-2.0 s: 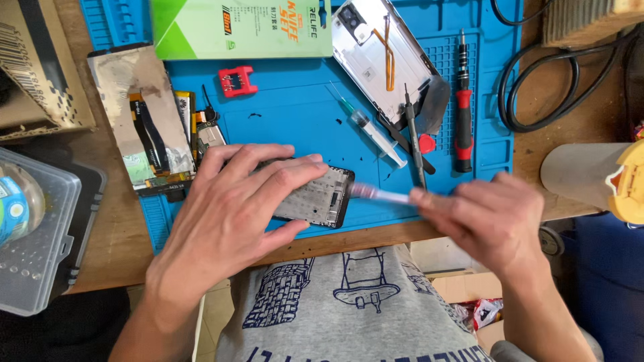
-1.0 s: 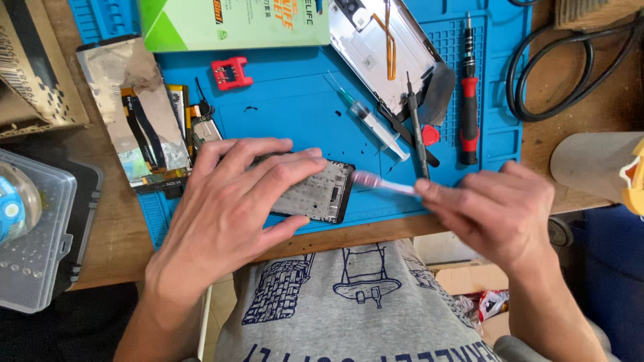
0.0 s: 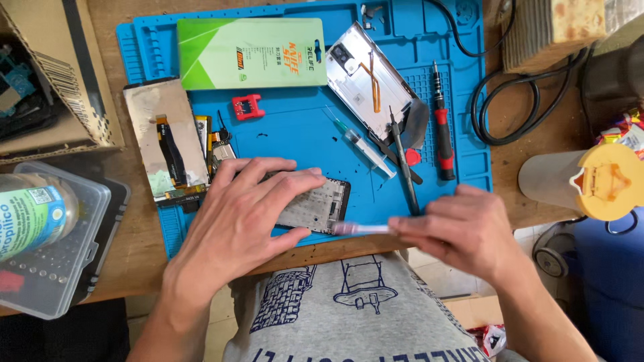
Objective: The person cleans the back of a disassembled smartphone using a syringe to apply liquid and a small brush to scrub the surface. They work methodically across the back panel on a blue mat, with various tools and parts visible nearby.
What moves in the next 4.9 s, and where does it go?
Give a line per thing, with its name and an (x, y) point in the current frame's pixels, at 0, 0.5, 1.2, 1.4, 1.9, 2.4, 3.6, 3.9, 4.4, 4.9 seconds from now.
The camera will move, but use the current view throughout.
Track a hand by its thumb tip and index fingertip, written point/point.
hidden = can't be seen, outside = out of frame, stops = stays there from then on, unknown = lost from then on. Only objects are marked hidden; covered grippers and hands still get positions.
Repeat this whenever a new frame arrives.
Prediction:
pink and white toothbrush: (394, 230) (391, 247) (389, 247) (392, 239) (399, 193) (408, 188) (413, 191) (433, 141) (410, 133) (410, 133)
black-edged metal phone frame: (298, 201) (297, 204) (297, 203) (298, 203) (299, 220) (300, 220) (298, 220) (317, 210) (314, 208) (317, 214)
syringe with green needle: (366, 150) (366, 150) (366, 150) (366, 150) (366, 150) (366, 150) (366, 150) (366, 150) (366, 150) (388, 156)
left hand: (308, 237)/(319, 175) (307, 237)/(319, 178) (306, 233)/(318, 180) (310, 234)/(318, 179) (316, 243)/(319, 191) (316, 246)/(319, 192) (317, 245)/(316, 192) (342, 236)/(331, 180) (306, 245)/(271, 183) (298, 257)/(261, 188)
right hand: (398, 238)/(392, 228) (395, 252)/(383, 240) (396, 256)/(388, 244) (398, 246)/(389, 235) (408, 200)/(402, 186) (414, 193)/(411, 182) (420, 195)/(423, 191) (444, 171)/(451, 160) (358, 161)/(374, 140) (385, 160)/(399, 154)

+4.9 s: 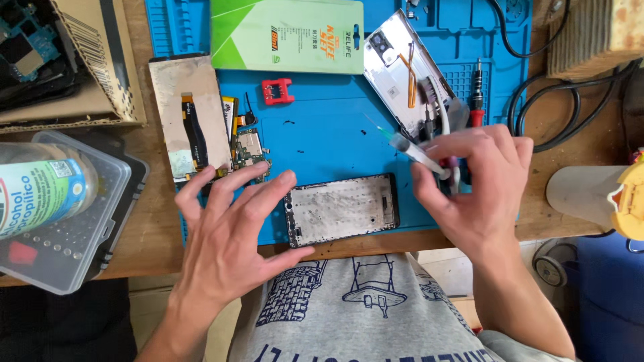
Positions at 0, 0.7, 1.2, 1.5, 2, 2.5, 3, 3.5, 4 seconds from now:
black-edged metal phone frame: (341, 209) (343, 204) (347, 196) (346, 196) (349, 196) (346, 196) (345, 184) stops
syringe with green needle: (418, 155) (430, 184) (473, 211) (470, 215) (462, 216) (456, 200) (392, 208) (364, 209) (356, 209)
left hand: (315, 251)/(288, 178) (313, 238)/(290, 169) (337, 225)/(326, 168) (365, 229)/(375, 176) (369, 222)/(376, 174) (322, 229)/(304, 159) (324, 220)/(295, 158) (311, 220)/(292, 161) (311, 223)/(288, 157)
right hand: (417, 159)/(433, 154) (438, 195)/(454, 180) (477, 215)/(490, 212) (475, 218)/(486, 216) (468, 217)/(480, 215) (468, 209)/(476, 195) (400, 213)/(409, 199) (366, 210)/(375, 203) (360, 209)/(368, 205)

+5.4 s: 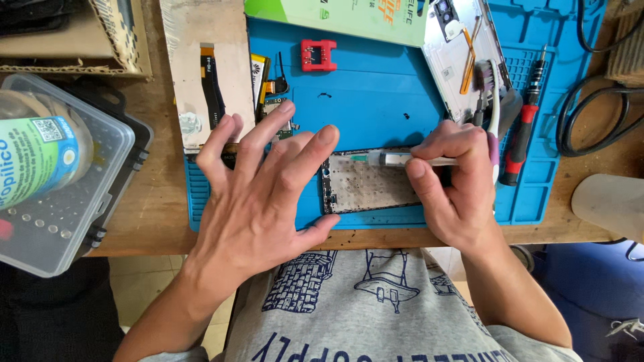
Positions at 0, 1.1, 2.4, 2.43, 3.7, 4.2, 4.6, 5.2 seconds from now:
syringe with green needle: (406, 160) (432, 211) (440, 201) (441, 200) (445, 203) (446, 203) (481, 215) (424, 220)
left hand: (340, 211)/(325, 135) (332, 214)/(335, 137) outside outside outside outside (306, 77)/outside (328, 220)/(333, 143)
right hand: (415, 163)/(426, 153) (443, 212)/(453, 208) (439, 207)/(449, 197) (439, 208)/(449, 198) (446, 211)/(454, 202) (448, 213)/(457, 202) (486, 223)/(494, 218) (431, 225)/(441, 218)

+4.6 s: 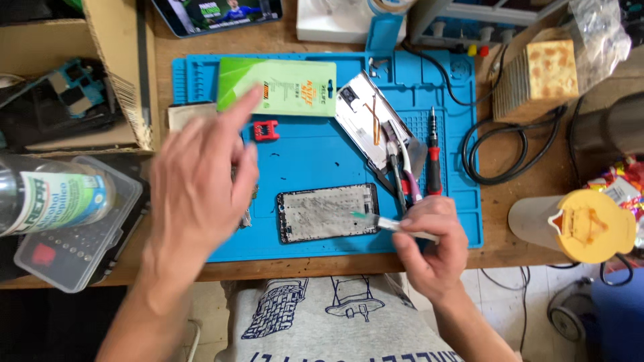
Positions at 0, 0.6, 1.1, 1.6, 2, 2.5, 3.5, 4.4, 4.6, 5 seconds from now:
syringe with green needle: (394, 226) (359, 238) (355, 235) (350, 236) (352, 229) (350, 231) (373, 232) (387, 232) (393, 233) (403, 234)
left hand: (247, 139)/(252, 92) (288, 247)/(271, 180) (284, 237)/(276, 181) (287, 238)/(276, 179) (285, 237)/(270, 178) (287, 237)/(268, 177) (290, 233)/(270, 179) (290, 228)/(274, 179) stops
right hand: (399, 232)/(405, 228) (362, 240)/(370, 235) (357, 233)/(370, 230) (352, 234)/(364, 232) (359, 234)/(366, 221) (351, 231)/(363, 226) (374, 231)/(388, 227) (388, 229)/(401, 227) (394, 231)/(408, 228) (403, 231)/(418, 231)

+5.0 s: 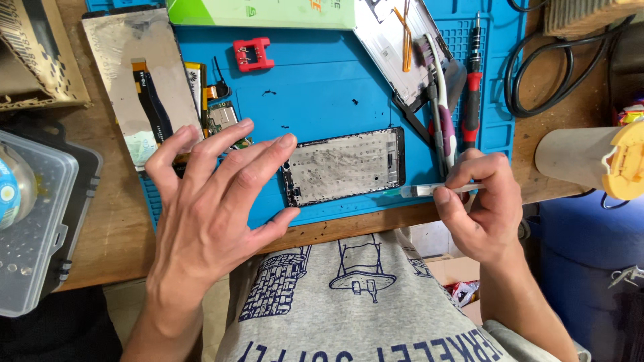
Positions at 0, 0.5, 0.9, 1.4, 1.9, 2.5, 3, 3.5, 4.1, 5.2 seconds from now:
black-edged metal phone frame: (343, 167) (344, 167) (344, 167) (345, 168) (347, 172) (347, 176) (329, 140) (339, 133) (357, 139) (360, 139)
syringe with green needle: (435, 189) (452, 189) (461, 188) (486, 184) (477, 119) (484, 80) stops
slim metal craft knife: (437, 124) (437, 124) (437, 124) (437, 124) (437, 124) (437, 124) (424, 136) (470, 163) (431, 198) (430, 197)
left hand: (303, 195)/(284, 140) (304, 198)/(287, 142) (302, 199)/(287, 142) (302, 198)/(287, 142) (303, 202)/(288, 146) (317, 227)/(286, 147) (320, 203)/(251, 135) (305, 207)/(263, 139) (321, 219)/(363, 84) (328, 219)/(360, 88)
right hand: (440, 189)/(456, 186) (462, 187)/(479, 188) (471, 187)/(487, 186) (500, 183)/(520, 181) (486, 125)/(499, 130) (435, 137)/(466, 129) (428, 152)/(446, 145) (474, 177)/(486, 164) (436, 205)/(439, 193) (434, 202)/(440, 194)

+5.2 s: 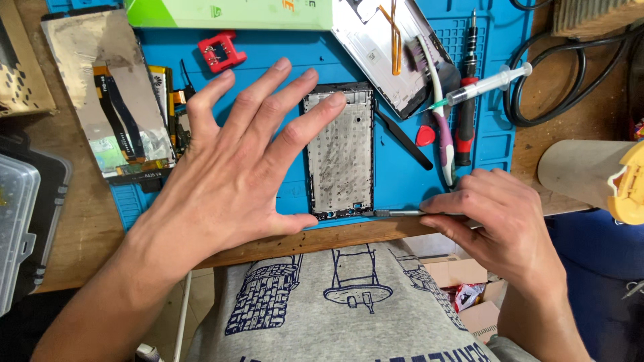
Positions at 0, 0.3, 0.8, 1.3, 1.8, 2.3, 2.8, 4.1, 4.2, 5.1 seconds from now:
slim metal craft knife: (418, 212) (411, 213) (414, 212) (416, 212) (408, 214) (408, 215) (397, 220) (399, 220) (392, 222) (387, 221)
left hand: (309, 232)/(336, 99) (308, 230)/(333, 97) (308, 231)/(333, 97) (309, 229)/(330, 97) (310, 229)/(331, 97) (309, 228)/(329, 98) (307, 215)/(328, 94) (315, 196)/(319, 90) stops
right hand: (421, 218)/(429, 209) (409, 219)/(417, 211) (413, 217)/(421, 210) (415, 217)/(422, 208) (404, 216)/(411, 209) (404, 219)/(413, 210) (395, 220)/(407, 216) (395, 223)/(405, 215) (394, 224)/(403, 217) (385, 224)/(396, 215)

